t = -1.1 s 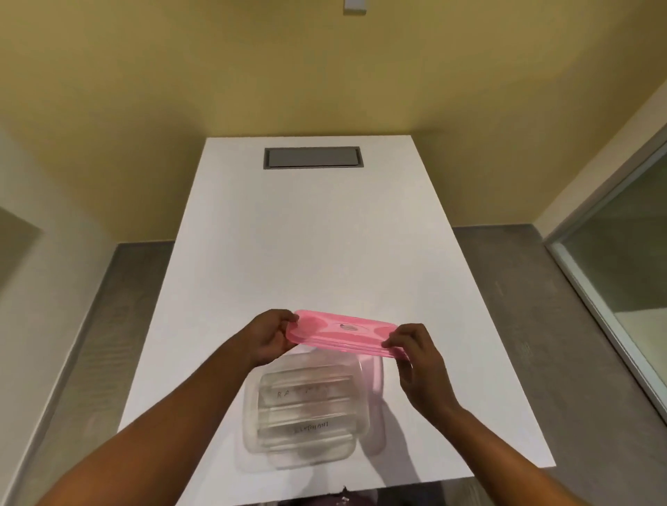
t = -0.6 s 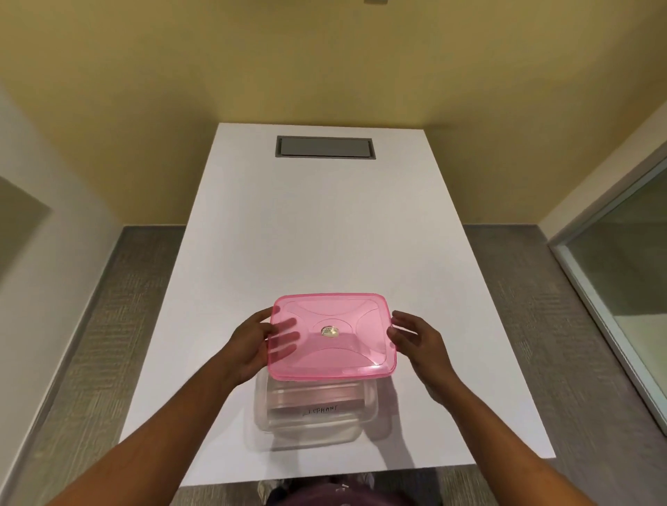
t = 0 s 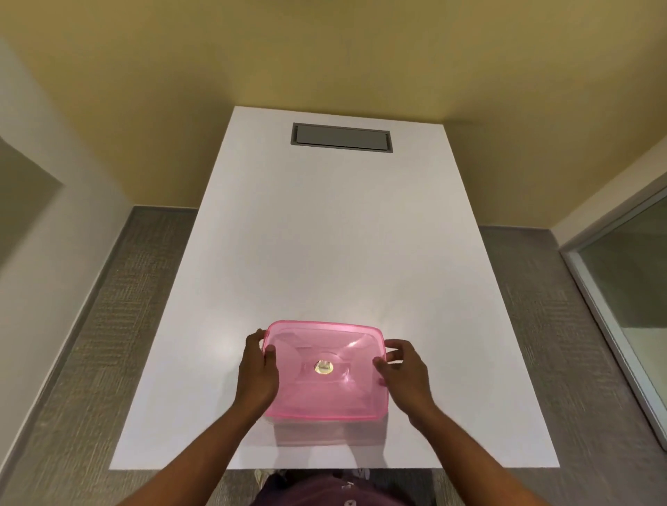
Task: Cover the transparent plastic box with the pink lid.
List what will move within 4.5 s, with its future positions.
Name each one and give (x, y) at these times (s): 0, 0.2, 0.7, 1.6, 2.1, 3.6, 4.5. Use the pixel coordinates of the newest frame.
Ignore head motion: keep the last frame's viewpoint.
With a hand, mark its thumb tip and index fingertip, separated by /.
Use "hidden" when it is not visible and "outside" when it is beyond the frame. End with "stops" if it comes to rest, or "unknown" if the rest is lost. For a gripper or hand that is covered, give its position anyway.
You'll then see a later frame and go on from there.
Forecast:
pink plastic lid: (325, 370) (322, 379) (323, 379) (325, 373) (325, 372) (326, 375) (336, 337)
transparent plastic box: (325, 382) (325, 382) (325, 382) (325, 382) (325, 382) (325, 382) (337, 345)
left hand: (267, 347)/(264, 331) (266, 361)/(260, 345) (271, 361)/(265, 349) (275, 328)/(271, 347) (274, 328)/(272, 348) (264, 359)/(268, 377) (281, 317)/(283, 322)
right hand: (377, 360)/(384, 348) (367, 368)/(381, 351) (368, 366)/(381, 348) (376, 332)/(379, 345) (376, 332)/(379, 347) (381, 365)/(385, 387) (394, 328)/(384, 334)

